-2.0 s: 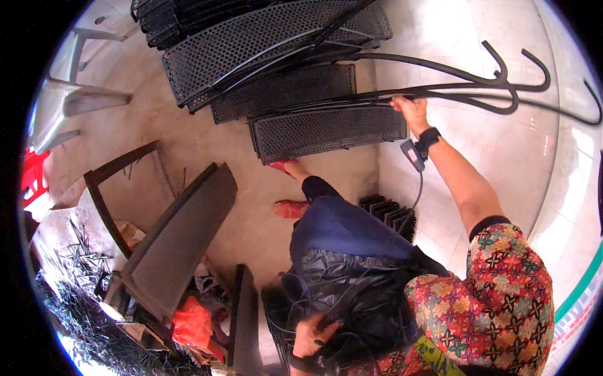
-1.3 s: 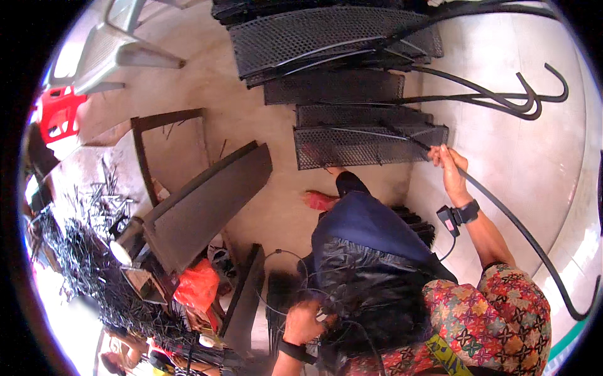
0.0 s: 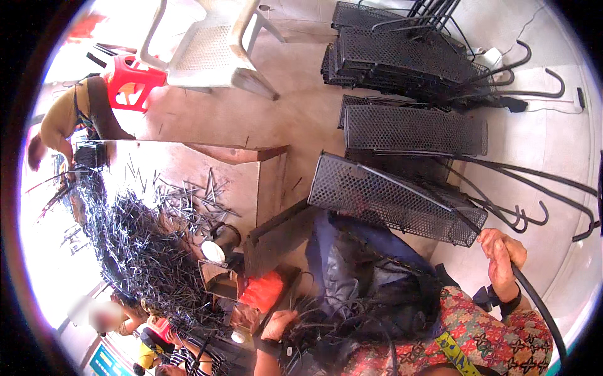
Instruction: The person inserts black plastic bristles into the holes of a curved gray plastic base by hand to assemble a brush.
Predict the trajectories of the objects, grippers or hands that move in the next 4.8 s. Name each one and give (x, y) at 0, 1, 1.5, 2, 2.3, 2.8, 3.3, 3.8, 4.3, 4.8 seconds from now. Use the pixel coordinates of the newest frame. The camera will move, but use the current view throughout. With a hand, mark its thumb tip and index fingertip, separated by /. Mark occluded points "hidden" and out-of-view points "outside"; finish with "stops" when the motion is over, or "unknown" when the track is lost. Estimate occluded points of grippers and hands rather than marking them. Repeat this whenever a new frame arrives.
black mesh rack with hooked handle: (396, 200) (267, 121) (257, 101) (265, 81) (253, 73) (282, 44) (208, 48) (158, 135) (157, 144) (150, 158)
left hand: (295, 312)/(298, 317) (232, 200)/(228, 198) (219, 203)/(210, 202) (241, 184)/(252, 186) (248, 180)/(263, 188) (240, 159)/(258, 162) (240, 167)/(239, 150) (237, 177)/(239, 168) (226, 147)/(229, 151) (219, 134)/(232, 134)
right hand: (501, 242)/(496, 258) outside/(314, 28) outside outside unknown

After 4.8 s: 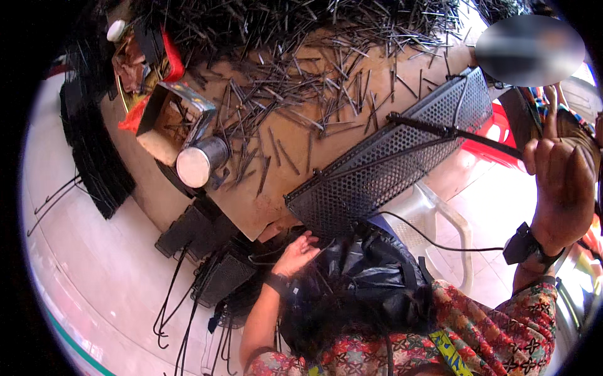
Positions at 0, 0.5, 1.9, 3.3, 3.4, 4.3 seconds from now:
black mesh rack with hooked handle: (396, 158) (389, 155) (418, 144) stops
heap of black plastic strips: (273, 23) (273, 23) (273, 23) outside stops
left hand: (316, 251)/(312, 236) (281, 242)/(278, 233) outside outside outside outside
right hand: (579, 154)/(565, 170) (455, 104)/(448, 108) outside outside outside outside

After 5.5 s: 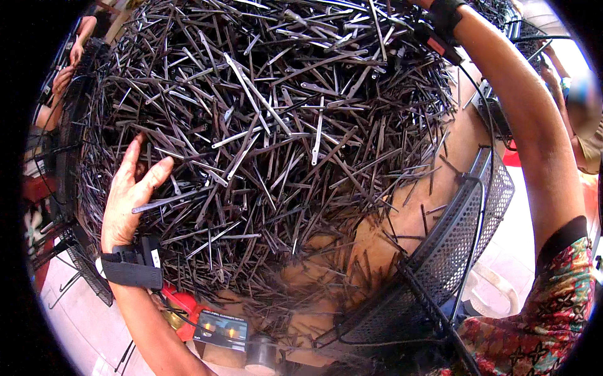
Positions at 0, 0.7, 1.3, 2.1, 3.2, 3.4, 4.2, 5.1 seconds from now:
white plastic armchair: (485, 287) (485, 287) (485, 287) (485, 287) hidden hidden (380, 336) (371, 354)
heap of black plastic strips: (273, 136) (288, 157) (301, 201) (305, 253) stops
left hand: (166, 162)/(146, 138) (193, 201)/(170, 172) (272, 301)/(232, 269) outside/(304, 374) (412, 340)/(411, 338) (414, 340)/(415, 340) (366, 354)/(370, 353) (357, 354)/(361, 354)
right hand: outside (368, 5)/outside (392, 81)/(375, 42) (541, 170)/(541, 159) (507, 242)/(501, 238) (504, 236)/(502, 233) (492, 233)/(494, 229) (466, 250)/(471, 237)

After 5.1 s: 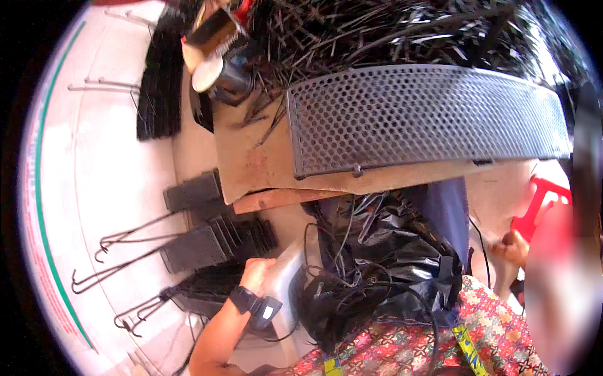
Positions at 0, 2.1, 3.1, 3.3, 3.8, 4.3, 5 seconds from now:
black mesh rack with hooked handle: (429, 118) (429, 118) (429, 118) (429, 118) (429, 118) (437, 130) (401, 101)
gray perforated plastic sheet: hidden hidden (209, 106) (209, 107) (197, 140) (206, 188) (234, 226)
left hand: (274, 261)/(276, 268) (64, 235)/(52, 199) (200, 106)/(203, 110) (199, 107)/(199, 106) (175, 140)/(167, 131) (193, 198)/(191, 208) (197, 238)/(196, 247)
right hand: (491, 251)/(499, 246) (585, 160)/(583, 141) (506, 165)/(505, 165) (508, 165)/(506, 165) (572, 145)/(575, 143) (561, 124)/(560, 125) (540, 106)/(533, 118)

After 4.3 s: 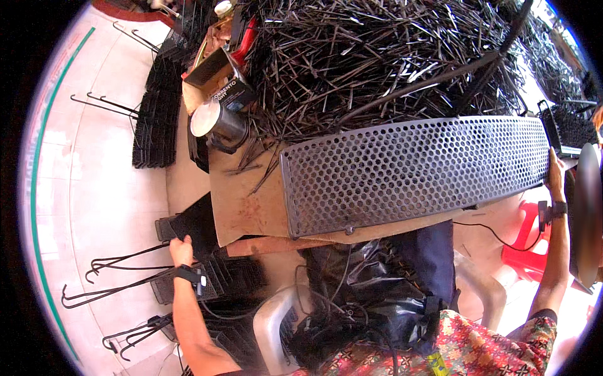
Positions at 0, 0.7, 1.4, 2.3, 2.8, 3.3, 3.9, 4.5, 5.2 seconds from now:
black mesh rack with hooked handle: (424, 174) (387, 149) (455, 170) (455, 170) (455, 170) (455, 170) (455, 170) (455, 170) (395, 191)
gray perforated plastic sheet: (198, 226) (226, 265) (228, 295) (220, 273) (369, 285) (468, 269) (446, 265) (451, 238) (515, 206)
left hand: (185, 235)/(184, 245) (190, 275)/(189, 283) (189, 297)/(194, 300) (224, 323)/(253, 323) (248, 329)/(263, 305) (402, 329)/(409, 286) (467, 311)/(472, 284) (300, 138)/(291, 115) (407, 44)/(386, 65)
right hand: (550, 152)/(550, 153) (529, 141)/(522, 153) (254, 305)/(262, 290) (228, 286)/(235, 281) (507, 275)/(516, 260) (548, 263)/(542, 238) (493, 288)/(488, 268) (521, 285)/(523, 267) (549, 292)/(551, 284)

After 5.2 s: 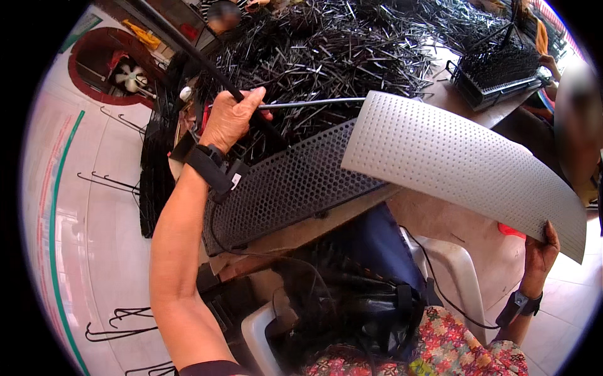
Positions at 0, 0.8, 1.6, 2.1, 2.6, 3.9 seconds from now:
black mesh rack with hooked handle: (301, 183) (274, 231) (275, 227) (271, 234) (264, 234) (257, 241)
gray perforated plastic sheet: (471, 164) (475, 148) (447, 190) (441, 187) (406, 188) (428, 180)
left hand: (264, 90)/(263, 108) (175, 184)/(185, 199) (163, 180)/(169, 183) (163, 184)/(171, 187) stops
right hand: (548, 226)/(547, 216) (552, 212)/(550, 200) (504, 208)/(503, 196) (488, 198)/(486, 186) (443, 188)/(438, 184) (485, 158)/(479, 156)

